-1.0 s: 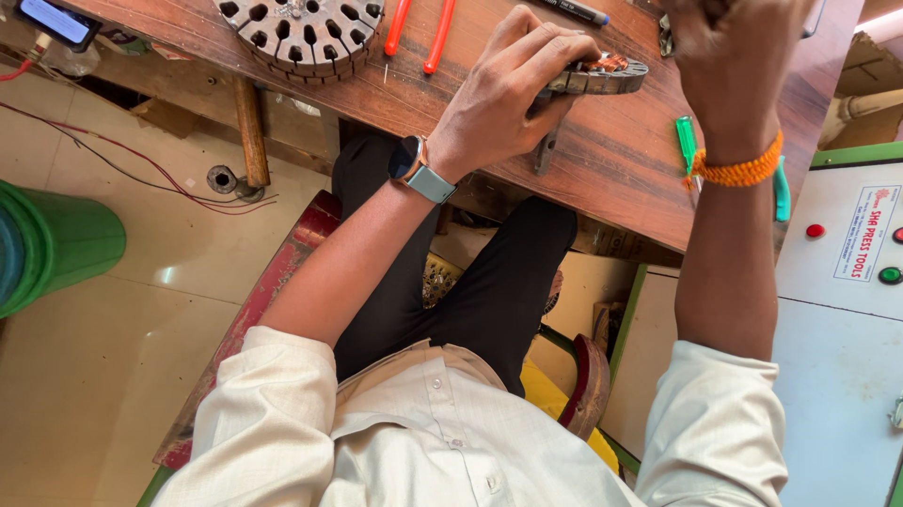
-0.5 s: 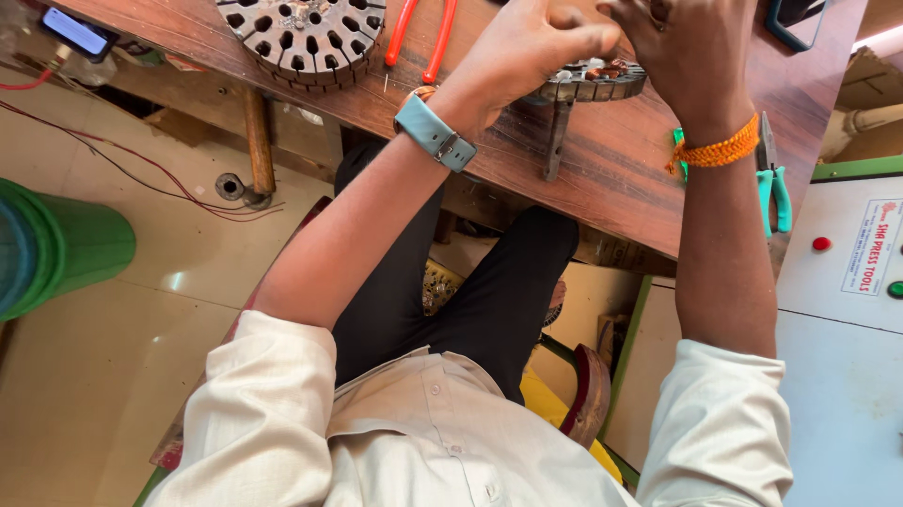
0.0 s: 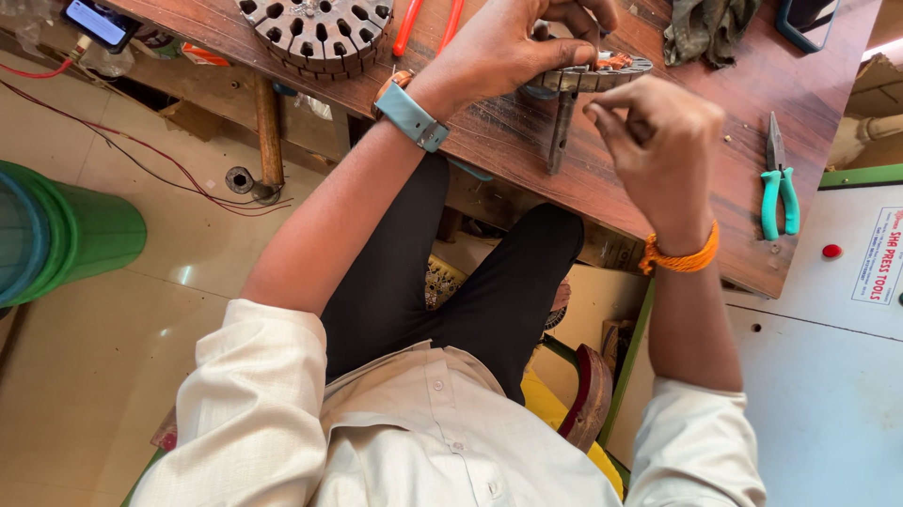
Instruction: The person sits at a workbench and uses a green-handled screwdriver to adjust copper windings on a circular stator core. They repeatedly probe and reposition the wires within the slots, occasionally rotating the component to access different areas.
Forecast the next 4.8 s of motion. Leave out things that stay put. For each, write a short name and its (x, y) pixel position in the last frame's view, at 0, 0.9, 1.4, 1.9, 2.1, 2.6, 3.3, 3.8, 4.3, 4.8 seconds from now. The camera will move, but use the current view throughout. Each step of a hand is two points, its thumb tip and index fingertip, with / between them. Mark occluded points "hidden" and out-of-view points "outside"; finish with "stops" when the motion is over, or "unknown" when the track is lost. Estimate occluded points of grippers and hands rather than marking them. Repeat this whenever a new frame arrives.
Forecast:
left hand: (598, 52)/(607, 18) (585, 94)/(597, 60) (578, 96)/(600, 64) (605, 55)/(596, 65) (601, 39)/(599, 34) (591, 42)/(609, 11) (595, 42)/(605, 20) (587, 92)/(616, 47) (572, 89)/(603, 54) (620, 58)/(612, 41)
right hand: (591, 108)/(598, 109) (638, 65)/(644, 68) (651, 64)/(658, 70) (627, 16)/(648, 25) (631, 26)/(647, 31) (580, 100)/(591, 106) (583, 104)/(594, 113) (599, 151)/(606, 151) (648, 53)/(657, 59) (641, 23)/(656, 36)

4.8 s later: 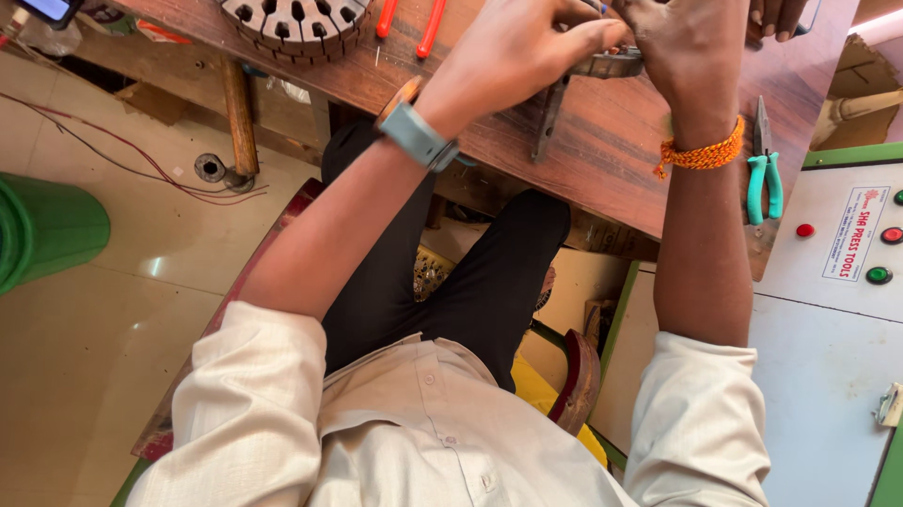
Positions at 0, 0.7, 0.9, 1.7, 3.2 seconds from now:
left hand: (614, 40)/(604, 21) (589, 26)/(587, 17) (595, 70)/(593, 19) (564, 75)/(584, 35) (589, 33)/(581, 28)
right hand: (632, 2)/(647, 16) (593, 85)/(597, 89) (558, 127)/(555, 125) (624, 65)/(636, 63) outside/(638, 16)

